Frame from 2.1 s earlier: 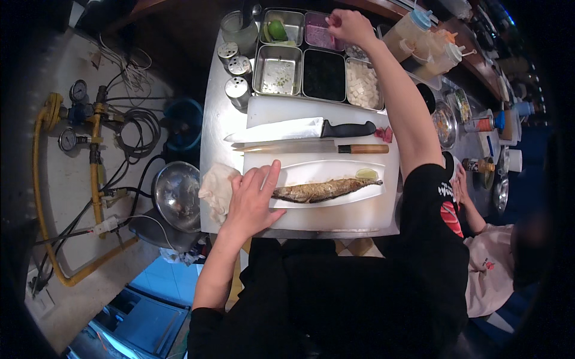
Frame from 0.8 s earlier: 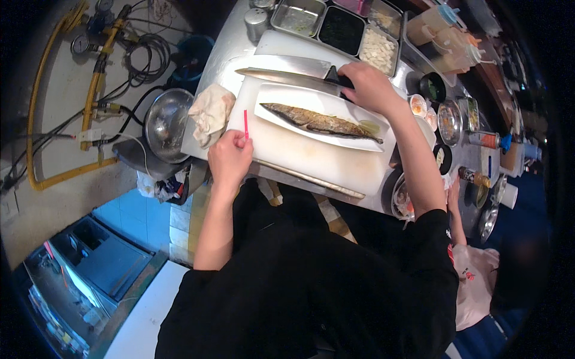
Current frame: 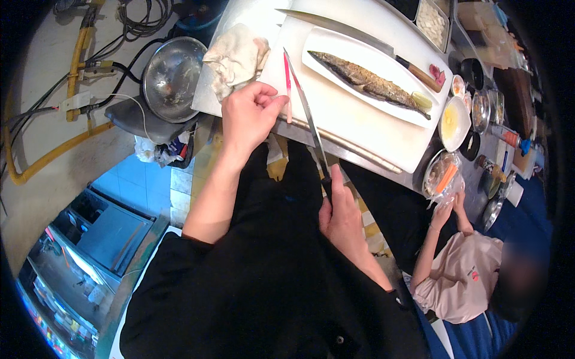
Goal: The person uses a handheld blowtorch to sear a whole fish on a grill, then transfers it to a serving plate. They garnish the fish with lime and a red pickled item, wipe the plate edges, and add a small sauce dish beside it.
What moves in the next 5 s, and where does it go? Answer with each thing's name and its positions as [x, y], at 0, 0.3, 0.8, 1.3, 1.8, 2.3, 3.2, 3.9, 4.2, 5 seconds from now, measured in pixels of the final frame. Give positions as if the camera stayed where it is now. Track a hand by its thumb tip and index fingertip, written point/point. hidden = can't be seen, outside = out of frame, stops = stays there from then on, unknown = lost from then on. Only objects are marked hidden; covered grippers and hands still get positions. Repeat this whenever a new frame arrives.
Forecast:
red pickled ginger stalk: [287, 79] [288, 82] [288, 81] [288, 80] [290, 76] [293, 67] hidden hidden [415, 94] [400, 86]
black-handled chef's knife: [314, 135] [305, 141] [310, 145] [306, 150] [302, 133] [382, 32] [376, 19] stops
crumpled white cloth: [235, 59] [235, 59] [235, 59] [235, 59] [235, 59] [235, 59] [236, 59] [277, 48] stops
left hand: [281, 99]/[273, 95] [283, 94]/[275, 94] [285, 96]/[280, 97] [284, 94]/[280, 94] [284, 94]/[281, 94] [297, 109]/[281, 103] [206, 125]/[205, 124] [394, 81]/[400, 78] [388, 69]/[398, 70] [211, 67]/[218, 44]
right hand: [325, 203]/[337, 166] [311, 212]/[320, 175] [319, 212]/[327, 178] [309, 217]/[319, 179] [309, 198]/[319, 162] [420, 79]/[425, 67] [271, 89]/[275, 85] [438, 99]/[441, 93] [415, 93]/[418, 86] [407, 86]/[403, 79]

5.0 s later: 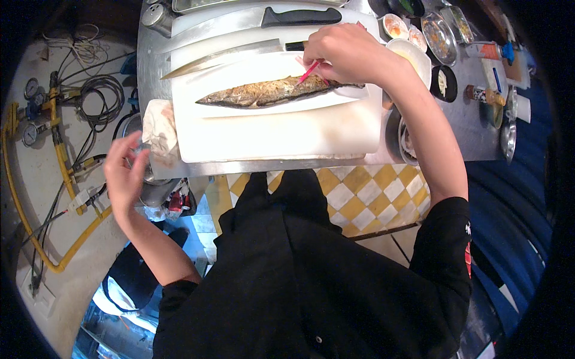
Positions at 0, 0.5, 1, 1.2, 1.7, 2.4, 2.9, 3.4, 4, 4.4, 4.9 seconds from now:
left hand: [145, 150]/[140, 131] [180, 143]/[171, 135] [149, 144]/[151, 139] [117, 116]/[118, 109] [212, 58]/[206, 44] outside unknown
right hand: [321, 65]/[314, 59] [407, 19]/[399, 5] outside [450, 28]/[448, 20] [452, 27]/[450, 20] [397, 37]/[387, 17] [408, 14]/outside outside [409, 0]/outside [444, 25]/[442, 6] outside

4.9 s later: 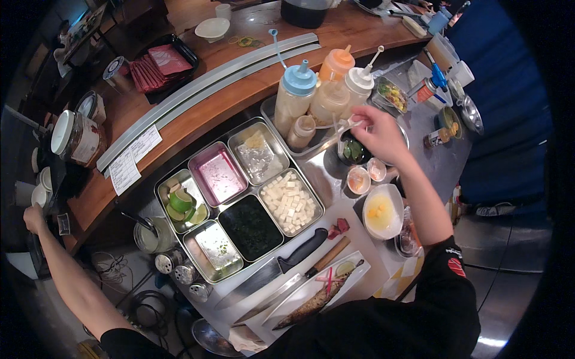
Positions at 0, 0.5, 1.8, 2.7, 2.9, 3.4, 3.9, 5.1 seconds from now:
small white sauce dish: [38, 197] [19, 214] [293, 285] [291, 310] [307, 301] [285, 333] outside [266, 287]
squeeze bottle of dark sauce: [329, 103] [331, 113] [375, 272] [346, 187] stops
left hand: [37, 201]/[34, 204] [19, 227]/[20, 226] [275, 297]/[268, 274] [277, 324]/[261, 300] [299, 319]/[283, 296] [275, 344]/[257, 326] outside [248, 305]/[237, 280]
right hand: [353, 132]/[356, 112] [315, 125]/[338, 98] [369, 272]/[370, 240] [364, 217]/[377, 185] [333, 291]/[338, 277] [329, 299]/[325, 296] [254, 343]/[242, 336] [320, 183]/[339, 145]

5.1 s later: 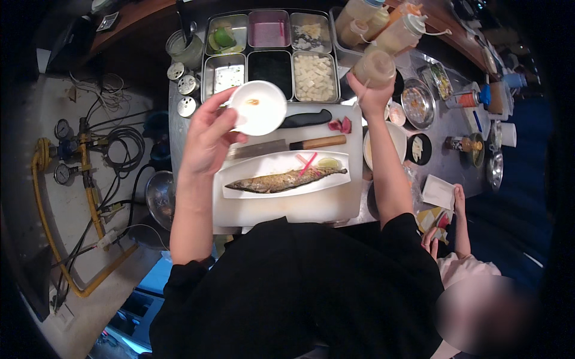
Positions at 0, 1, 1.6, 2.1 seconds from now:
small white sauce dish: [257, 108] [265, 127] [255, 126] [255, 119]
squeeze bottle of dark sauce: [371, 74] [353, 143] [351, 135] [346, 126]
left hand: [230, 110]/[236, 89] [245, 126]/[252, 105] [233, 126]/[241, 105] [231, 119]/[241, 98]
right hand: [348, 77]/[378, 60] [355, 116]/[330, 99] [347, 122]/[316, 81] [347, 100]/[323, 79]

